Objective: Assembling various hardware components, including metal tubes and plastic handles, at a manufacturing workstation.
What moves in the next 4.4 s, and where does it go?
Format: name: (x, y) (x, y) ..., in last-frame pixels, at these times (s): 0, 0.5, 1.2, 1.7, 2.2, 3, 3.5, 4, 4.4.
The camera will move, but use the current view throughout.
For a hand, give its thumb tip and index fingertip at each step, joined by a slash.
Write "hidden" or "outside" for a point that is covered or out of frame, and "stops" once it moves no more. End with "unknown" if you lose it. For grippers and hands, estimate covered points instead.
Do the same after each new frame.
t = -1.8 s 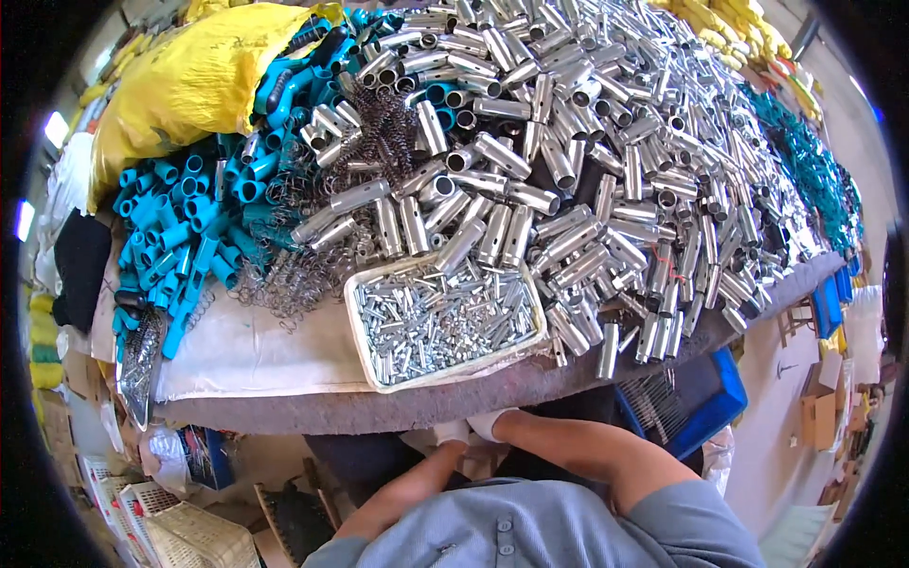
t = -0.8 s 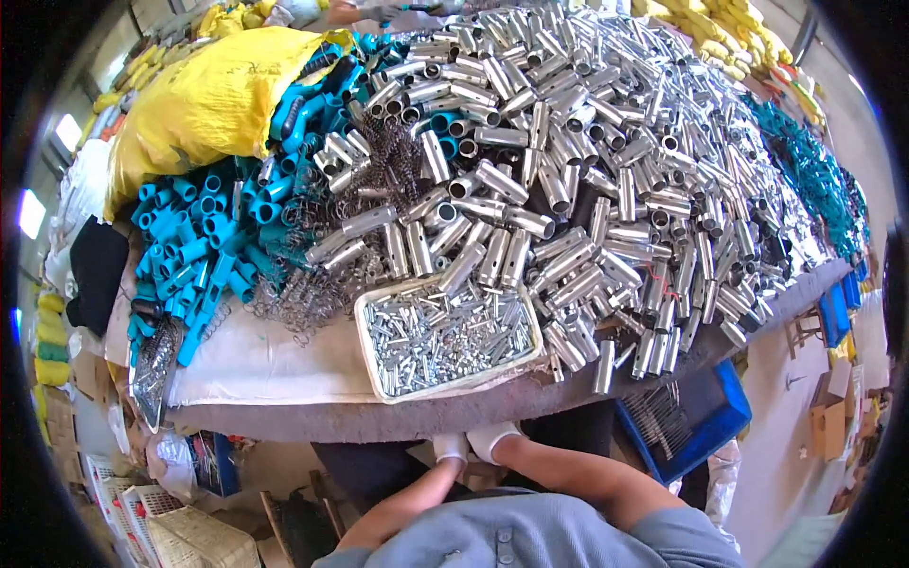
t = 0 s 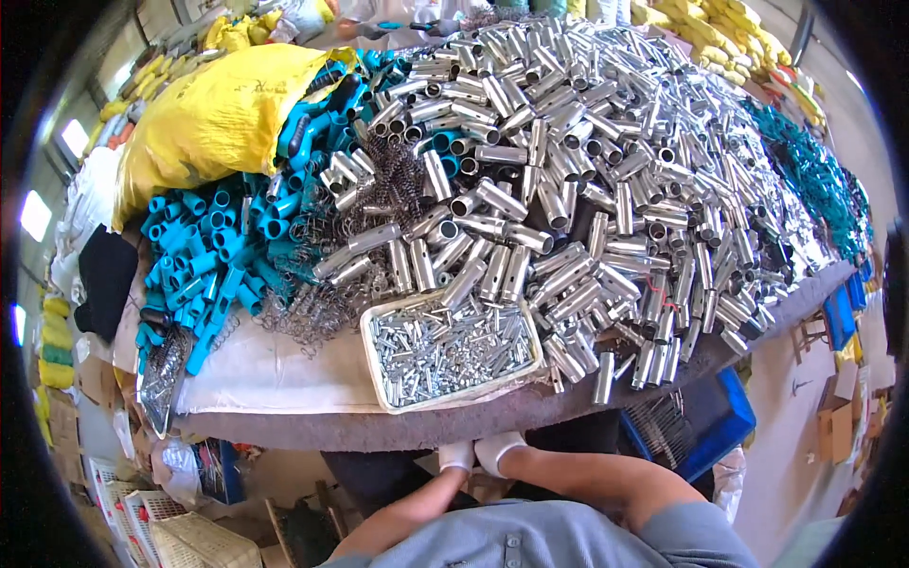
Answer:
shiny steel tube: hidden hidden hidden hidden hidden hidden hidden (557, 215) (476, 359)
slotted metal insert: hidden hidden hidden hidden hidden hidden (699, 154) (744, 292) (559, 346)
left hand: (475, 430)/(469, 417) (473, 428)/(467, 418) (472, 423)/(466, 413) (422, 415)/(435, 419) (464, 425)/(470, 432) (348, 330)/(335, 300) (365, 325)/(355, 297) (556, 210)/(564, 206) (485, 374)/(490, 327)
right hand: (481, 453)/(483, 447) (482, 455)/(486, 449) (481, 445)/(481, 441) outside outside (647, 337)/(645, 326) (704, 155)/(709, 158) (762, 297)/(758, 274) (577, 376)/(565, 336)

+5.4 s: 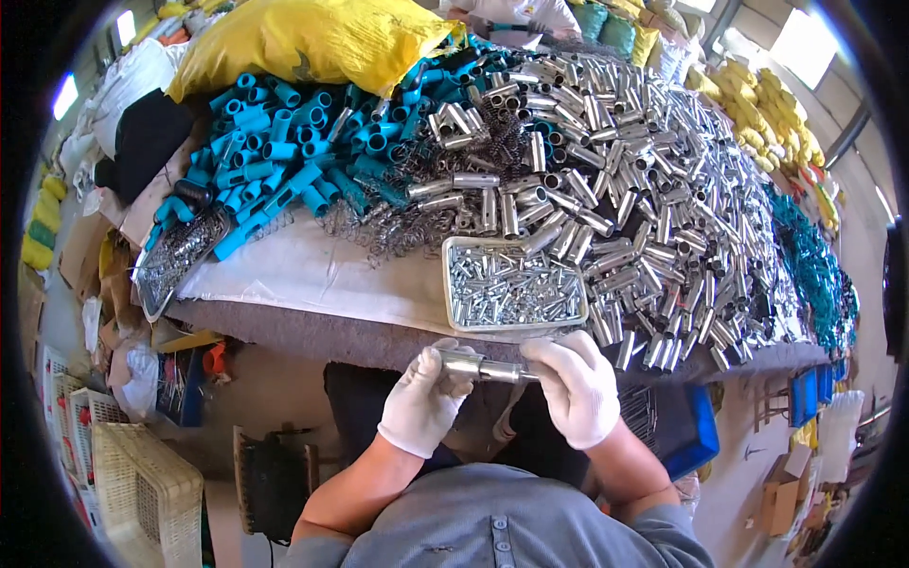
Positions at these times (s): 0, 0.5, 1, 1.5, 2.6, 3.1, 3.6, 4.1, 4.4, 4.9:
shiny steel tube: (462, 364) (460, 355) (503, 372) (512, 381) (515, 389) (525, 419) (539, 447) (525, 437) stops
slotted metal insert: (506, 372) (507, 369) (533, 398) (540, 406) (543, 416) (514, 379) (567, 415) (549, 413) stops
left hand: (430, 356)/(459, 344) (439, 345)/(461, 336) (497, 371)/(506, 355) (500, 370)/(514, 362) (510, 386)/(512, 360) (515, 396)/(536, 393) (553, 423)/(557, 424) (539, 418)/(542, 411) stops
right hand: (531, 372)/(528, 344) (515, 375)/(519, 339) (549, 390)/(546, 363) (553, 396)/(536, 379) (555, 433)/(552, 414) (593, 413)/(580, 394) (571, 418)/(557, 410) (620, 424)/(621, 429) (617, 426)/(621, 430) (632, 423)/(635, 425)

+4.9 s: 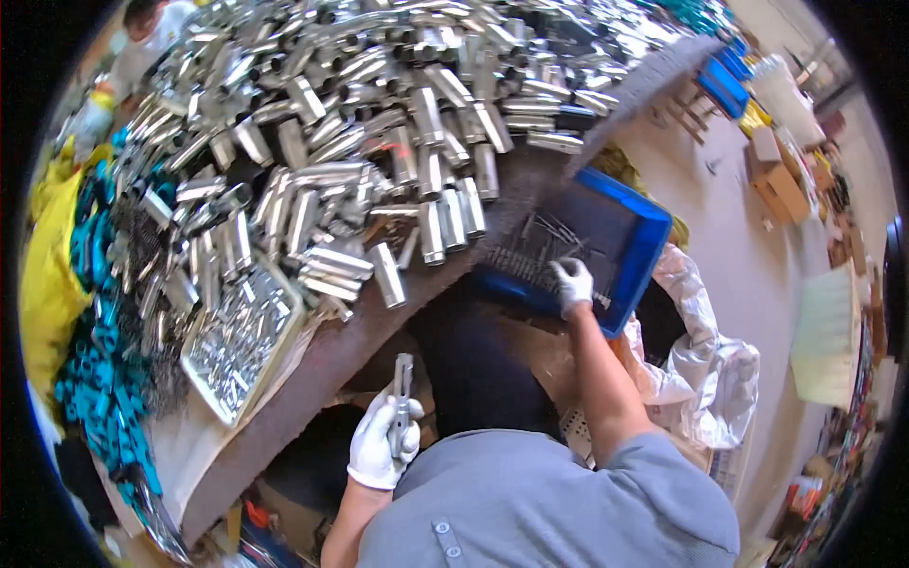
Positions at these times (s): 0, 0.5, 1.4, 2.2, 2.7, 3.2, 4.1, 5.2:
shiny steel tube: (399, 423) (361, 454) (340, 477) (365, 477) (358, 480) (357, 468) (290, 486) (260, 473)
slotted metal insert: (403, 376) (371, 409) (355, 448) (380, 445) (369, 448) (356, 426) (267, 450) (235, 435)
thin metal rod: (561, 268) (393, 361) (368, 403) (374, 431) (371, 434) hidden hidden hidden
left hand: (387, 401)/(400, 381) (360, 446)/(373, 408) (336, 474)/(352, 442) (359, 470)/(383, 433) (352, 468)/(378, 433) (347, 454)/(360, 425) (282, 483)/(276, 448) (243, 466)/(242, 435)
right hand: (551, 264)/(559, 260) (435, 381)/(416, 351) (390, 395)/(359, 374) (386, 453)/(362, 428) (375, 435)/(360, 428) (351, 398)/(352, 398) (186, 307)/(183, 305) (168, 339)/(166, 338)

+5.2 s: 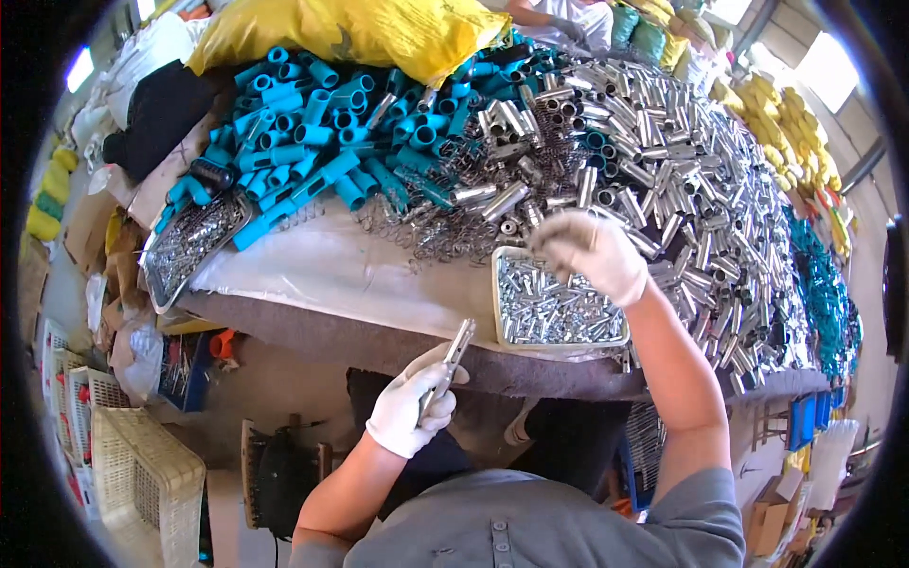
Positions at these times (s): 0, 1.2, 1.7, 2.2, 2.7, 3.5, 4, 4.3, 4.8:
shiny steel tube: (438, 386) (426, 391) (425, 384) (450, 395) (483, 433) hidden hidden hidden hidden
slotted metal insert: (460, 342) (444, 356) (443, 354) (478, 361) hidden hidden hidden hidden hidden
small coil spring: (535, 244) (452, 337) (452, 334) (496, 341) hidden hidden hidden hidden hidden
teal slotted plastic handle: hidden hidden (458, 98) (561, 322) (549, 404) (532, 440) (524, 402) (502, 386) (509, 377)
left hand: (439, 369)/(456, 346) (430, 377)/(434, 369) (426, 377)/(431, 373) (452, 375)/(462, 372) (497, 427)/(511, 416) (537, 422)/(541, 426) (513, 404)/(525, 392) (487, 387)/(503, 377) (491, 378)/(510, 374)
right hand: (550, 243)/(536, 235) (450, 129)/(447, 128) (469, 114)/(457, 101) (564, 338)/(538, 300) (570, 391)/(552, 377) (557, 407)/(538, 403) (571, 343)/(561, 329) (570, 315)/(564, 303) (560, 317)/(557, 312)

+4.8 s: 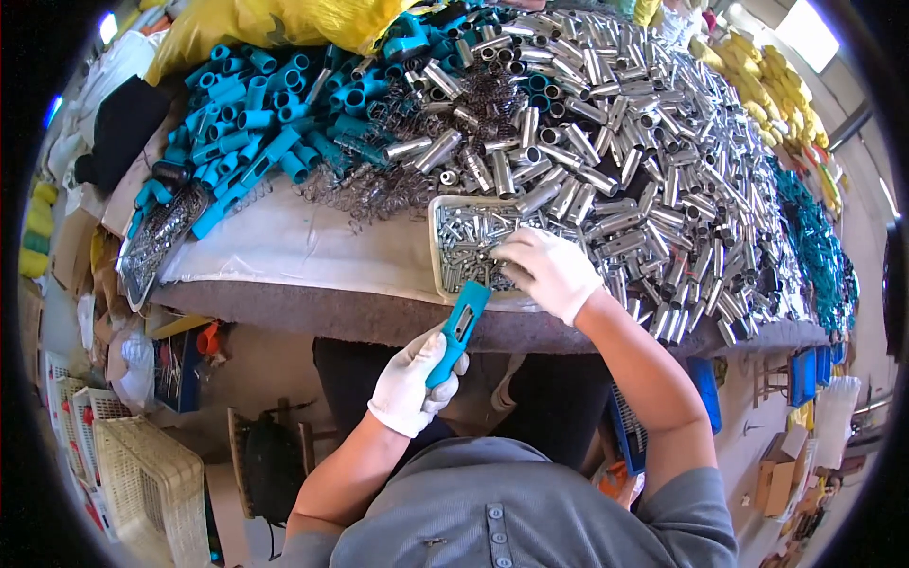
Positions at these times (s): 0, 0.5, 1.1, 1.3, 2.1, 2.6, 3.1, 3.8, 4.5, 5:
teal slotted plastic handle: (457, 332) (457, 331) (459, 336) (471, 350) (436, 343) (458, 345) (458, 354) (432, 349) (432, 346) (402, 330)
small metal pin: hidden (504, 277) (467, 346) hidden hidden hidden hidden hidden hidden hidden
small metal pin: hidden hidden hidden hidden (507, 255) (479, 346) (467, 357) hidden hidden hidden
left hand: (436, 333)/(460, 329) (435, 331)/(460, 324) (456, 355)/(456, 332) (467, 372)/(467, 348) (423, 346)/(443, 342) (447, 342)/(469, 346) (465, 358)/(467, 343) (426, 348)/(439, 336) (404, 337)/(456, 329) (378, 329)/(427, 314)
right hand: (510, 265)/(506, 261) (503, 288)/(501, 282) (475, 357)/(480, 349) (477, 361)/(471, 335) (519, 264)/(514, 253) (482, 350)/(486, 339) (475, 361)/(475, 355) (515, 261)/(512, 258) (513, 272)/(516, 271) (508, 267)/(508, 267)

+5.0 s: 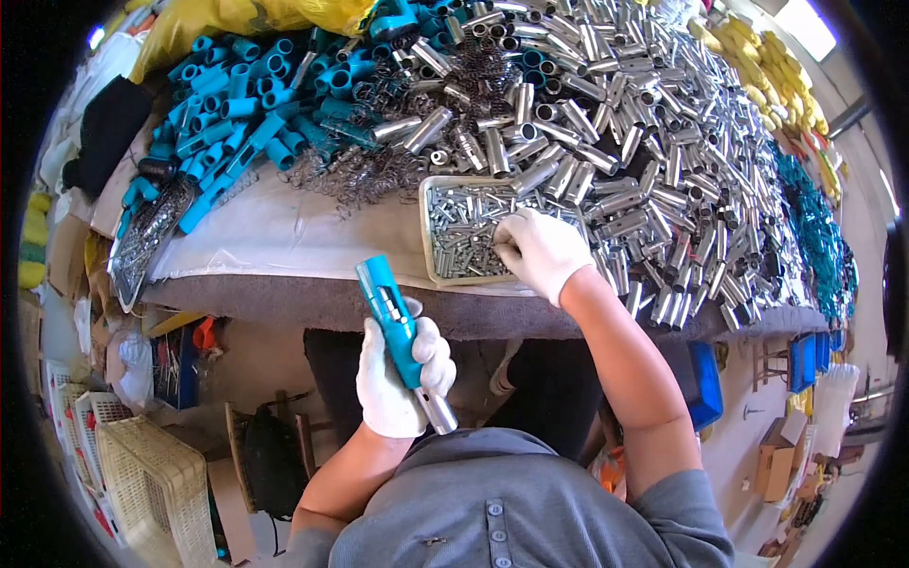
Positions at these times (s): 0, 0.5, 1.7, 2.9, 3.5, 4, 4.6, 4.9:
shiny steel tube: (436, 410) (434, 431) (457, 443) (440, 398) (414, 381) hidden hidden hidden
teal slotted plastic handle: (392, 321) (427, 328) (472, 353) (416, 305) (421, 299) (465, 293) (377, 245) (377, 249)
black grip sleeve: hidden hidden hidden hidden (603, 144) (520, 254) (383, 214) (386, 216)
left hand: (366, 320)/(418, 303) (405, 318)/(452, 320) (437, 333)/(501, 346) (393, 302)/(427, 306) (426, 306)/(422, 302) (464, 322)/(436, 284) (404, 233)/(387, 226) (411, 238)/(391, 237)
right hand: (504, 250)/(504, 249) (500, 286)/(495, 275) (503, 352)/(460, 352) (606, 151)/(611, 139) (598, 155)/(605, 139) (524, 266)/(517, 227) (492, 65)/(506, 72) (474, 56)/(481, 40)

